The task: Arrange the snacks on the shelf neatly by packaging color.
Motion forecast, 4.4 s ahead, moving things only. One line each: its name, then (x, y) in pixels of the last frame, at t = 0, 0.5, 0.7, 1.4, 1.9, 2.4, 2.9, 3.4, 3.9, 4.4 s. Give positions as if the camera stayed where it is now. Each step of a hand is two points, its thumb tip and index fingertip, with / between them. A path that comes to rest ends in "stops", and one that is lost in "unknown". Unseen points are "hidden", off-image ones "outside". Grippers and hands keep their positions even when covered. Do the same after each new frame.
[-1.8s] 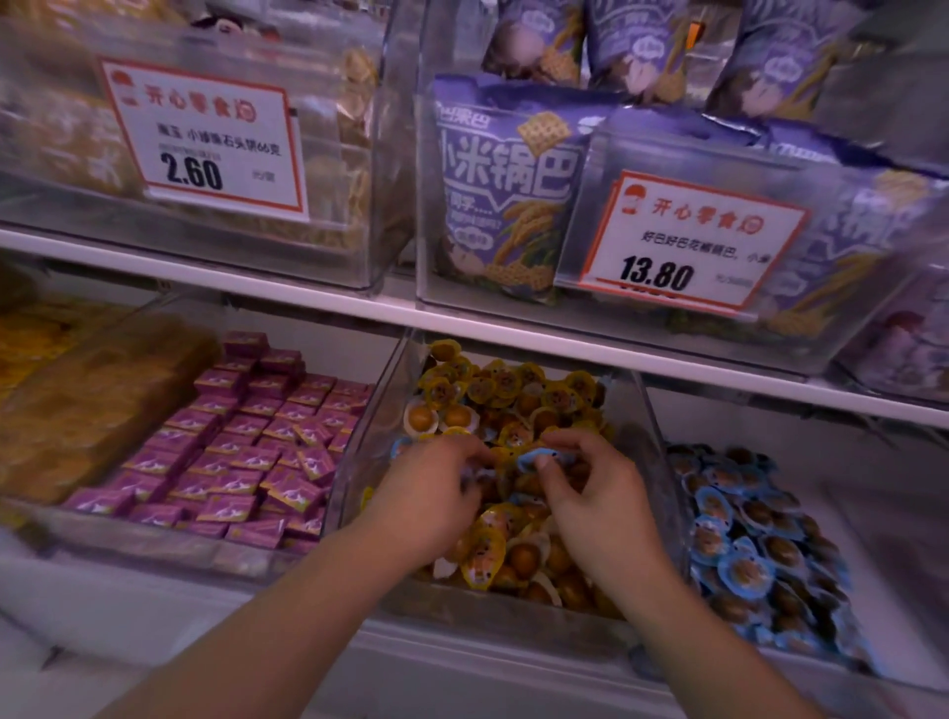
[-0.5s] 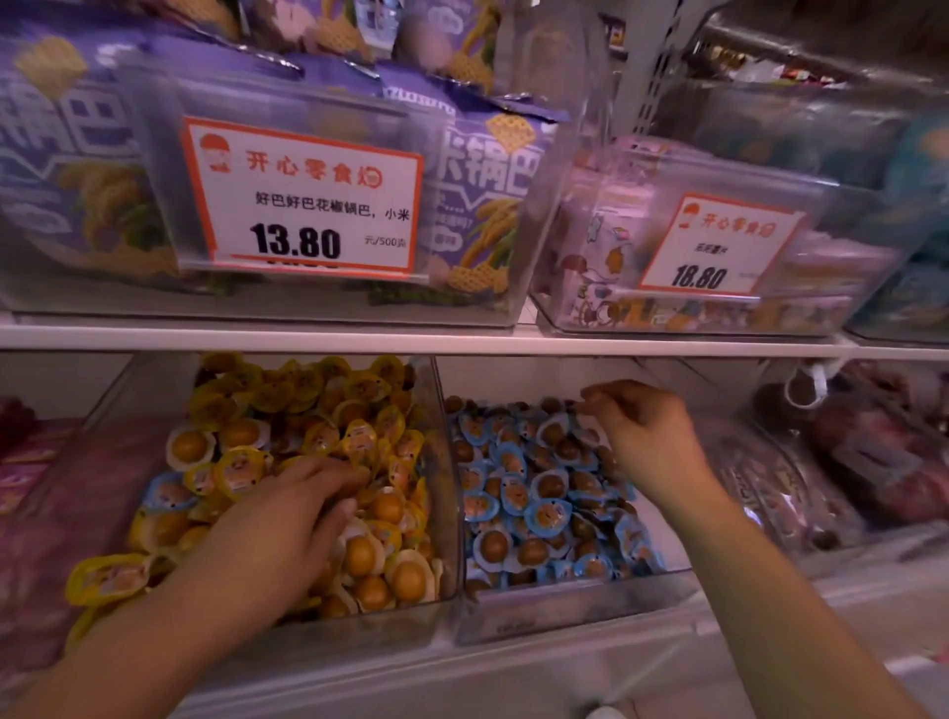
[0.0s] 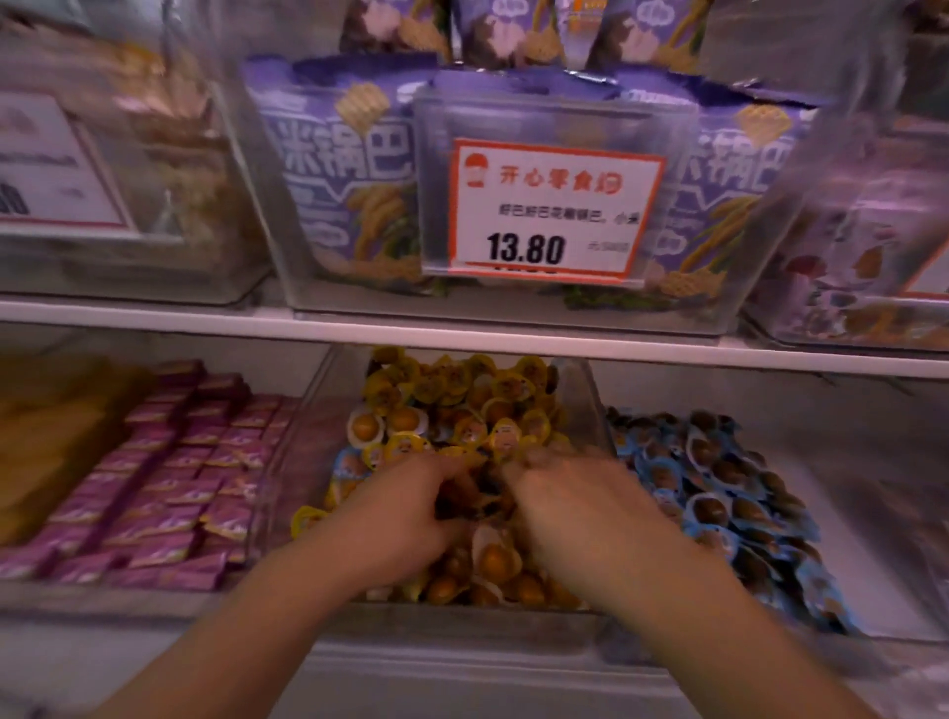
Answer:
blue chocolate snack cup: (347, 470) (420, 444) (306, 396) (260, 424) (346, 415) (285, 400) (278, 411) (337, 408) (544, 480) hidden
left hand: (478, 523)/(478, 497) (412, 434)/(403, 436) (294, 383)/(300, 376) (236, 401)/(267, 397) (314, 413)/(334, 400) (230, 373)/(256, 401) (215, 384)/(243, 417) (292, 389)/(320, 403) (559, 502)/(522, 377) (535, 470)/(551, 429)
right hand: (517, 505)/(495, 474) (494, 489)/(480, 483) (438, 456)/(404, 442) (421, 519)/(413, 497) (313, 447)/(304, 414) (369, 473)/(356, 439) (377, 495)/(350, 459) (408, 417)/(415, 385) (523, 404)/(482, 407) (700, 384)/(698, 376)

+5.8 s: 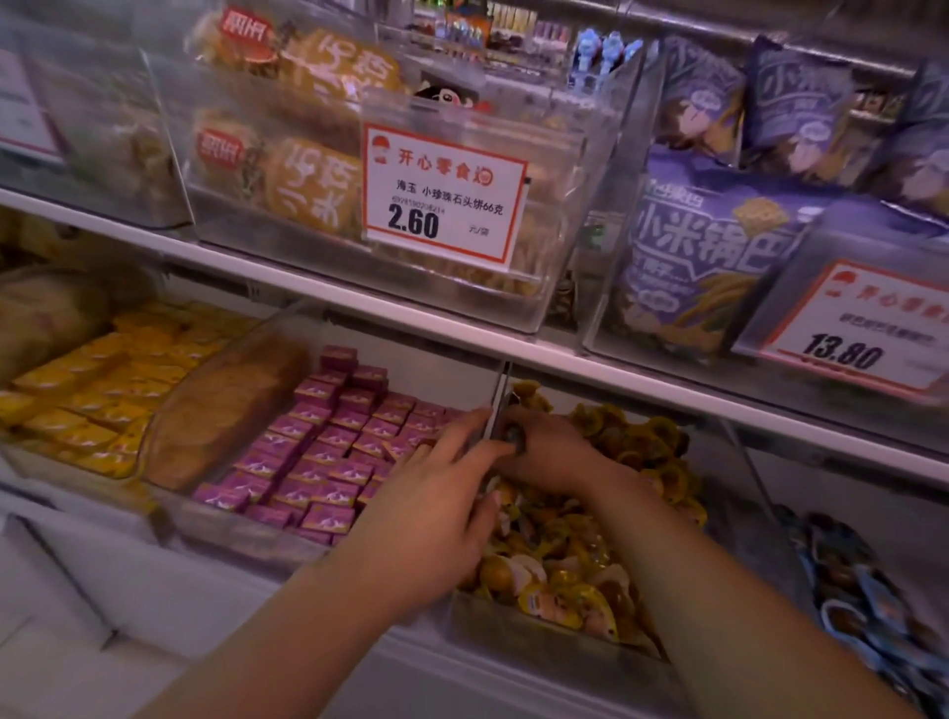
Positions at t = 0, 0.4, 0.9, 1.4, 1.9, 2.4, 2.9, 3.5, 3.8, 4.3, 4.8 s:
blue chocolate snack cup: hidden hidden hidden (610, 549) (572, 508) (627, 496) (903, 633) hidden hidden hidden hidden
blue chocolate snack cup: hidden hidden hidden (692, 521) (655, 565) (691, 541) hidden hidden hidden hidden hidden
blue chocolate snack cup: hidden hidden hidden hidden hidden hidden hidden hidden hidden (516, 479) (579, 462)
left hand: (497, 493)/(517, 442) (491, 491)/(518, 449) (620, 528)/(619, 450) (639, 583)/(655, 522) (612, 531)/(595, 510) (679, 514)/(675, 508) (715, 567)/(708, 536) (549, 490)/(554, 473) (492, 505)/(506, 469) (499, 503)/(514, 458) (518, 471)/(539, 454)
right hand: (481, 457)/(484, 430) (469, 443)/(490, 427) (621, 489)/(608, 483) (670, 512)/(657, 471) (614, 554)/(613, 521) (681, 487)/(645, 473) (900, 581)/(885, 596) (760, 508)/(728, 483) (502, 487)/(504, 466) (498, 514)/(475, 480) (550, 494)/(537, 463)

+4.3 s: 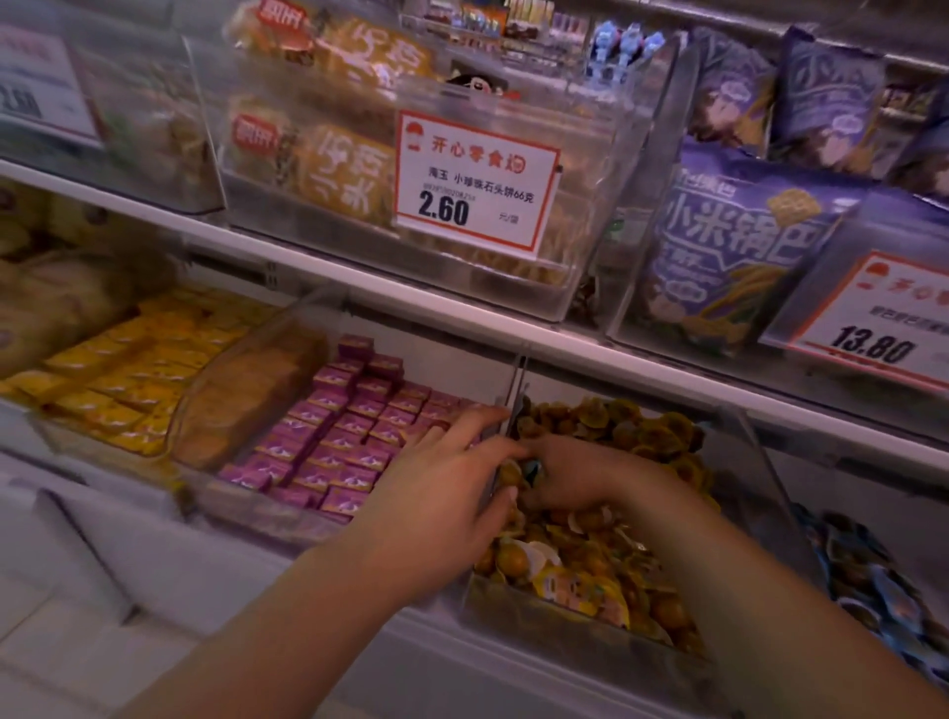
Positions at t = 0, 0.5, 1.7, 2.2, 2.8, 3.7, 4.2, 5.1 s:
blue chocolate snack cup: (529, 470) (594, 454) (735, 571) (689, 561) (786, 527) hidden hidden hidden
blue chocolate snack cup: hidden hidden (645, 566) (658, 494) (633, 472) (591, 436) (531, 451) (526, 442)
left hand: (517, 491)/(531, 447) (537, 459)/(557, 443) (665, 568)/(637, 531) (666, 496)/(652, 479) (701, 476)/(721, 467) (607, 436)/(604, 425) (539, 450)/(551, 428) (538, 438)/(548, 417)
right hand: (511, 503)/(489, 470) (564, 485)/(552, 454) (704, 573)/(668, 526) (669, 568)/(659, 537) (765, 475)/(755, 469) (746, 499)/(708, 484) (548, 509)/(524, 487) (525, 488)/(519, 458)

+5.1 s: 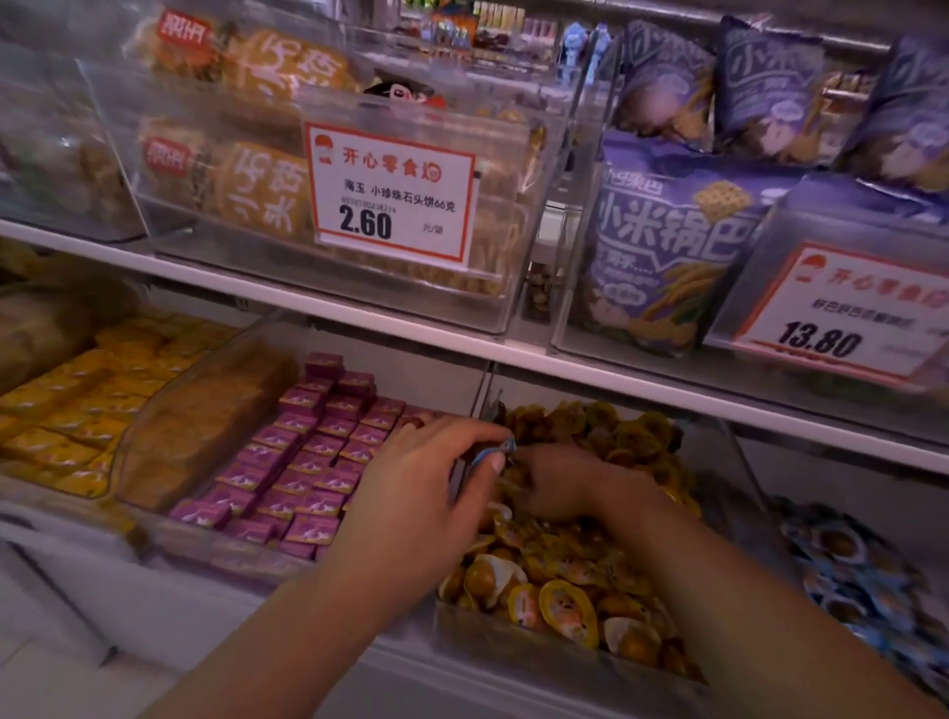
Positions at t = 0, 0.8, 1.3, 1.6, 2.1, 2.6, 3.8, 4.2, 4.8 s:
blue chocolate snack cup: (486, 458) (511, 460) (500, 452) (506, 447) (589, 507) (695, 541) hidden hidden hidden
blue chocolate snack cup: hidden hidden hidden (566, 443) (657, 517) (707, 563) hidden hidden hidden
left hand: (497, 453)/(509, 431) (519, 457)/(530, 433) (508, 450)/(520, 427) (513, 440)/(526, 420) (588, 487)/(603, 486) (717, 526)/(693, 461) (485, 503)/(510, 474) (470, 506)/(513, 480) (494, 506)/(516, 490)
right hand: (502, 501)/(498, 469) (574, 468)/(582, 466) (494, 497)/(485, 474) (554, 451)/(569, 441) (634, 524)/(637, 471) (680, 476)/(646, 474) (543, 460)/(528, 427) (467, 454)/(489, 441) (558, 511)/(535, 484)

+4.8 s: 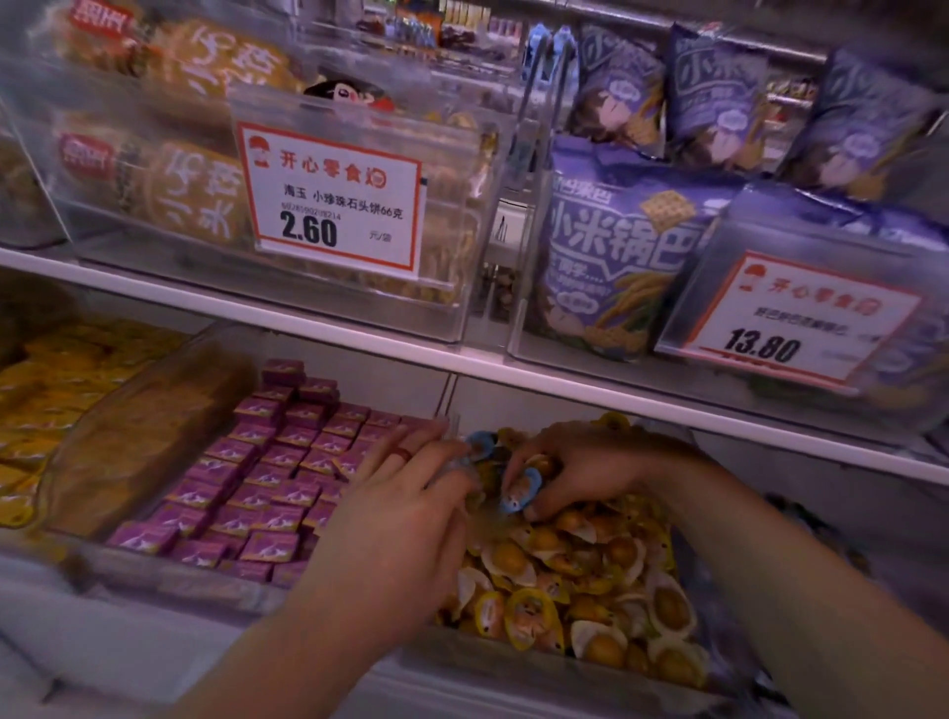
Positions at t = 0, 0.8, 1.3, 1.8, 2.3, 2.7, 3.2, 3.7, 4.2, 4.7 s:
blue chocolate snack cup: (520, 489) (583, 458) (589, 477) hidden hidden hidden hidden hidden hidden hidden
blue chocolate snack cup: (477, 446) (530, 542) (529, 508) (502, 516) (504, 547) (496, 531) (548, 510) hidden hidden hidden
blue chocolate snack cup: hidden hidden hidden hidden hidden (552, 440) (517, 480) (653, 515) hidden hidden
left hand: (456, 514)/(480, 496) (549, 543)/(545, 493) (537, 509)/(530, 486) (495, 486)/(521, 499) (513, 488)/(527, 494) (503, 467)/(517, 477) (561, 534)/(546, 467) (669, 574)/(644, 444) (602, 540)/(597, 502) (582, 581)/(590, 538)
right hand: (523, 515)/(500, 488) (573, 471)/(558, 438) (567, 489)/(556, 470) (519, 420)/(495, 415) (458, 468)/(467, 453) (529, 430)/(526, 437) (639, 494)/(610, 468) (613, 502)/(599, 489) (817, 463)/(807, 476) (757, 474)/(731, 460)

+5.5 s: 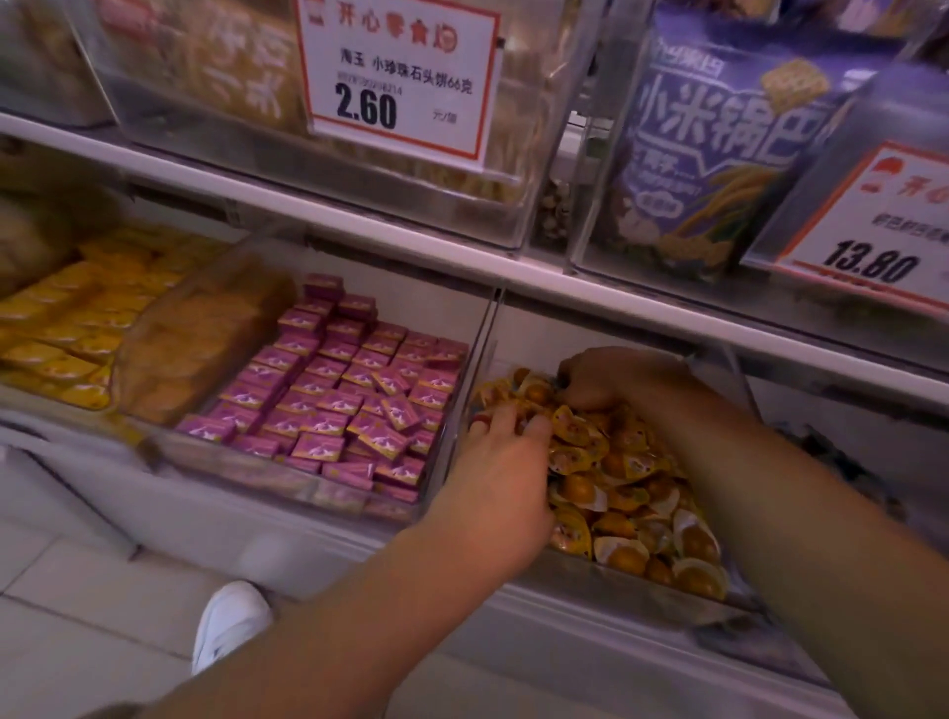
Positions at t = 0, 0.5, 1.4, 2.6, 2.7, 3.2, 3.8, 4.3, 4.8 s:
blue chocolate snack cup: hidden hidden (648, 484) (648, 484) (637, 477) (645, 377) outside hidden hidden
blue chocolate snack cup: hidden hidden (652, 465) (652, 465) (649, 480) (732, 392) outside hidden hidden
blue chocolate snack cup: hidden hidden hidden hidden hidden (554, 459) hidden hidden (571, 443)
left hand: (528, 489)/(548, 425) (529, 488)/(553, 421) (552, 433)/(567, 396) (608, 497)/(611, 449) (612, 519)/(600, 466) (565, 376)/(579, 378) (692, 455)/(708, 404) (558, 463)/(576, 460) (594, 457)/(573, 434)
right hand: (549, 399)/(560, 386) (528, 392)/(530, 384) (603, 513)/(605, 400) (629, 480)/(598, 437) (606, 507)/(585, 447) (661, 384)/(649, 388) (814, 413)/(809, 416) outside (646, 431)/(628, 413)

